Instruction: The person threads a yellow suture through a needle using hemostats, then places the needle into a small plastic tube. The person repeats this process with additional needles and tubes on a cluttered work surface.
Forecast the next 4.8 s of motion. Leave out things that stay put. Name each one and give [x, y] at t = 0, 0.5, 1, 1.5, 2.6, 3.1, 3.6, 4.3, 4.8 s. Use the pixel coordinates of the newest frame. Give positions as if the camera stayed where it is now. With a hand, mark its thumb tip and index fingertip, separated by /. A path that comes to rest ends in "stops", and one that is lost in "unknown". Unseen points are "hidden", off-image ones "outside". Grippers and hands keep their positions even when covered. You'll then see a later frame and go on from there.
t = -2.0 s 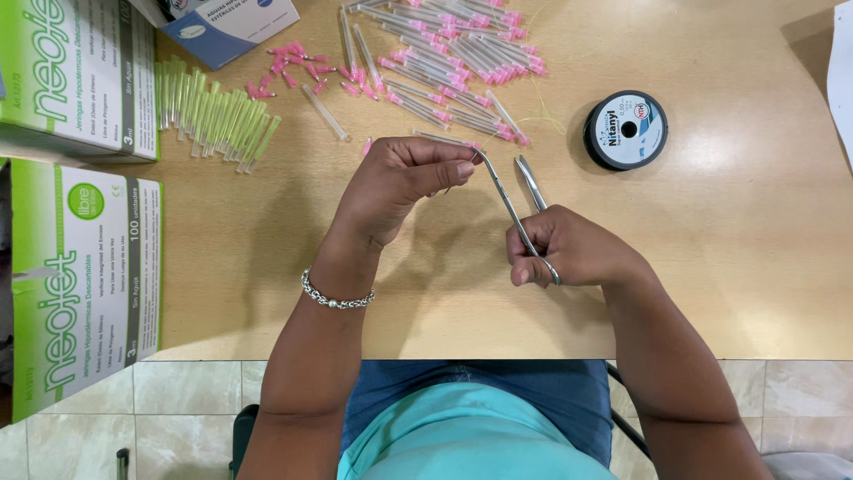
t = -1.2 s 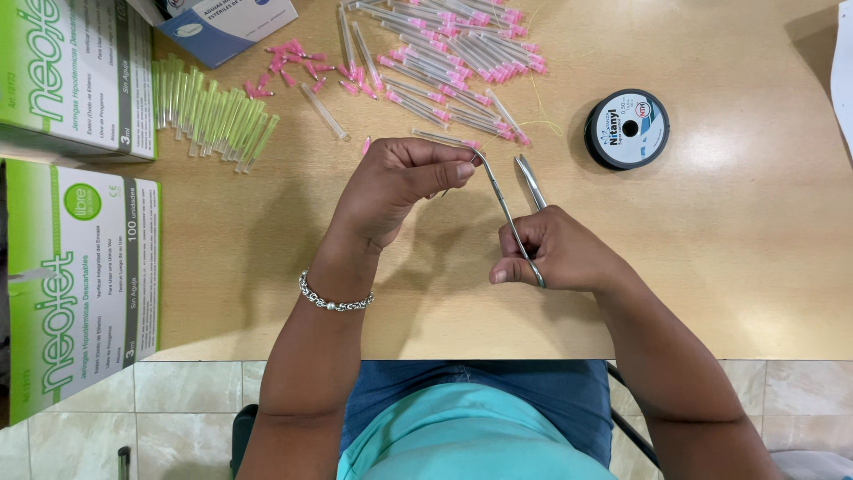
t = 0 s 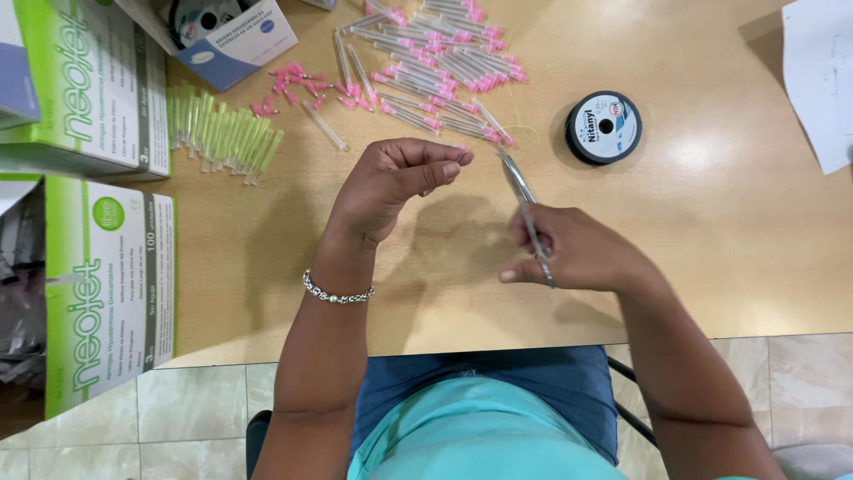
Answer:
metal hemostat: [529, 224] [619, 229] [622, 220] stops
needle with yellow suture: [468, 151] [471, 151] [477, 160] [488, 162] [501, 173] [461, 143] [469, 143] [486, 150] [477, 144]
left hand: [460, 172]/[463, 153] [462, 166]/[471, 157] [474, 179]/[475, 166] [484, 183]/[489, 172] [495, 205]/[514, 171] [463, 169]/[469, 120] [471, 167]/[477, 124] [487, 175]/[490, 142] [482, 157]/[482, 129]
right hand: [500, 276]/[519, 245] [619, 285]/[647, 203] [495, 145]/[483, 145] [501, 140]/[498, 138] [530, 138]/[510, 141] [496, 166]/[488, 174] [482, 176]/[476, 182] [514, 145]/[507, 153] [504, 158]/[493, 167]

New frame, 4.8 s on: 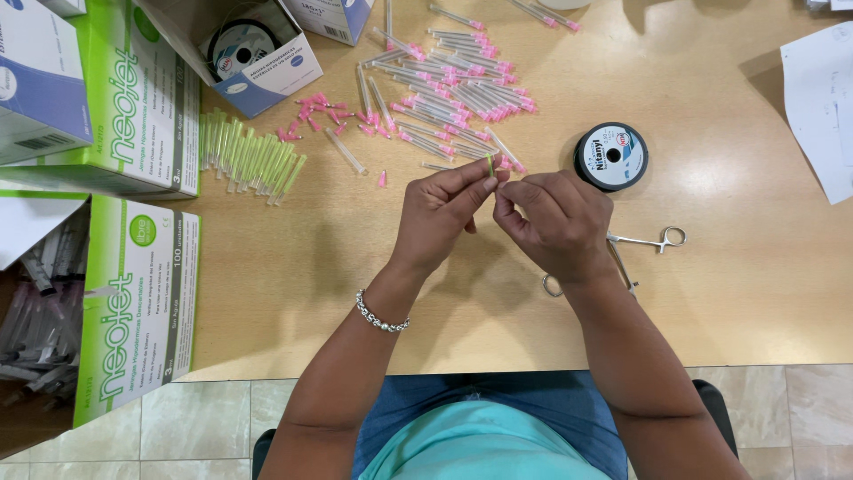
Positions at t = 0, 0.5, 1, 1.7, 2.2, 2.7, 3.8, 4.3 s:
needle with yellow suture: [492, 169] [500, 184] [491, 205] [498, 184] [497, 189] [491, 199] [486, 206] [484, 203]
left hand: [496, 181]/[496, 156] [504, 203]/[503, 184] [492, 213]/[490, 186] [492, 192]/[499, 180] [489, 197]/[487, 198] [494, 200]/[492, 202] [481, 208]/[482, 208] [480, 212]/[483, 204]
right hand: [518, 183]/[507, 192] [512, 205]/[509, 145] [490, 213]/[489, 200] [509, 184]/[511, 182] [506, 187]/[506, 180] [485, 216]/[502, 199] [485, 203]/[484, 198] [490, 200]/[485, 201]

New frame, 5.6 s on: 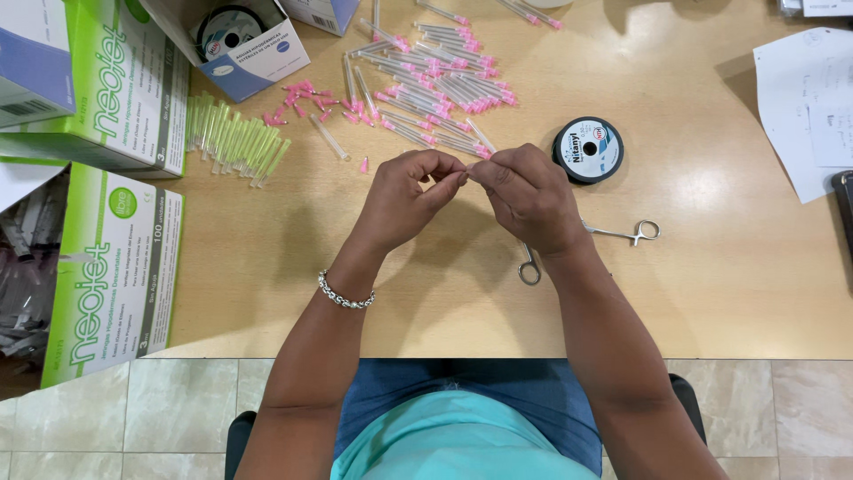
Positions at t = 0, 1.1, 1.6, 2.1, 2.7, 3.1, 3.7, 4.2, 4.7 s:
needle with yellow suture: [468, 173] [491, 167] [498, 165] [485, 157] [475, 166] [459, 179] [464, 172] [465, 177] [484, 165]
clear plastic tube: [329, 136] [329, 140] [411, 139] [461, 160] [454, 172] [449, 173] [440, 175] [451, 169] [462, 164]
left hand: [464, 178]/[464, 175] [337, 153]/[347, 146] [411, 140]/[417, 129] [452, 166]/[472, 153] [474, 174]/[476, 163] [458, 185]/[458, 187] [452, 175]/[456, 149] [457, 179]/[458, 171] [448, 171]/[469, 161]
right hand: [480, 168]/[473, 173] [499, 160]/[494, 164] [506, 155]/[501, 159] [496, 152]/[492, 154] [484, 161]/[483, 163] [470, 175]/[464, 179] [475, 163]/[474, 166] [467, 181]/[467, 166] [476, 179]/[479, 147]

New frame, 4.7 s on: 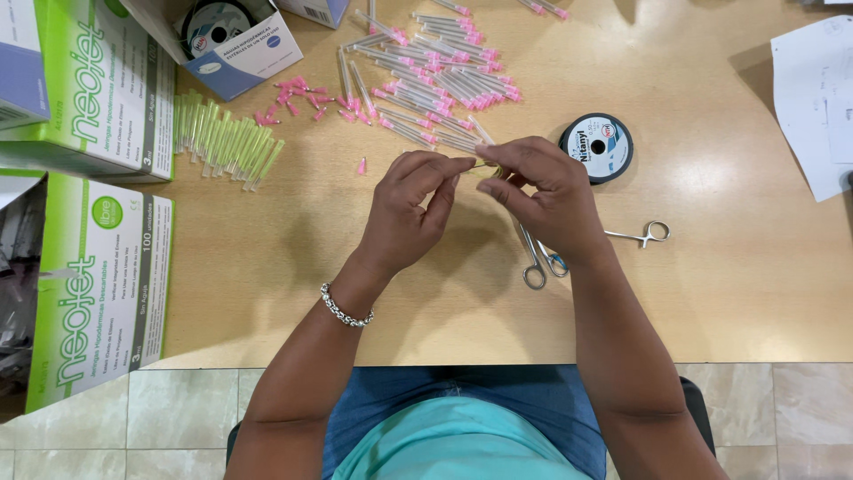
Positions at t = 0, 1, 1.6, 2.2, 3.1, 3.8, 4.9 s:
needle with yellow suture: [489, 168] [476, 197] [473, 188] [469, 182] [469, 170] hidden hidden
clear plastic tube: [467, 168] hidden [461, 188] [459, 186] [456, 173] [293, 129] hidden
capped needle with pink hub: [429, 156] [429, 156] [429, 156] [429, 156] [429, 156] [429, 156] [418, 203]
left hand: [451, 174]/[473, 164] [464, 197]/[465, 199] [456, 189]/[470, 175] [462, 189]/[466, 163] [463, 177]/[463, 149] [296, 135]/[295, 132] [407, 200]/[403, 189]
right hand: [481, 182]/[484, 148] [468, 204]/[468, 184] [482, 192]/[483, 187] [470, 179]/[475, 166] [470, 169]/[482, 171] [487, 156]/[479, 147] [429, 217]/[436, 199]

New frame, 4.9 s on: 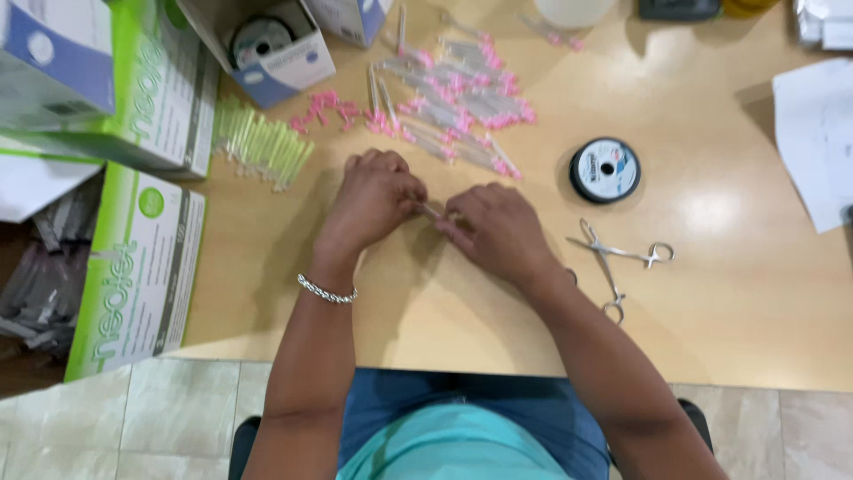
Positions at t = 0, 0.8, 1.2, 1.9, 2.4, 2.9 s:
capped needle with pink hub: [435, 213] [503, 169] [493, 187] [475, 217] [447, 181] [446, 187]
black Nitanyl thread spool: [606, 169] [606, 169] [606, 169] [606, 169] [606, 169] [606, 145]
left hand: [423, 210]/[420, 200] [385, 151]/[385, 142] [481, 211]/[483, 213] [461, 225]/[476, 228] [448, 191]/[459, 179] [466, 191]/[446, 154]
right hand: [444, 226]/[451, 209] [523, 160]/[527, 179] [488, 184]/[508, 209] [482, 199]/[476, 223] [509, 190]/[534, 172] [571, 172]/[639, 94]

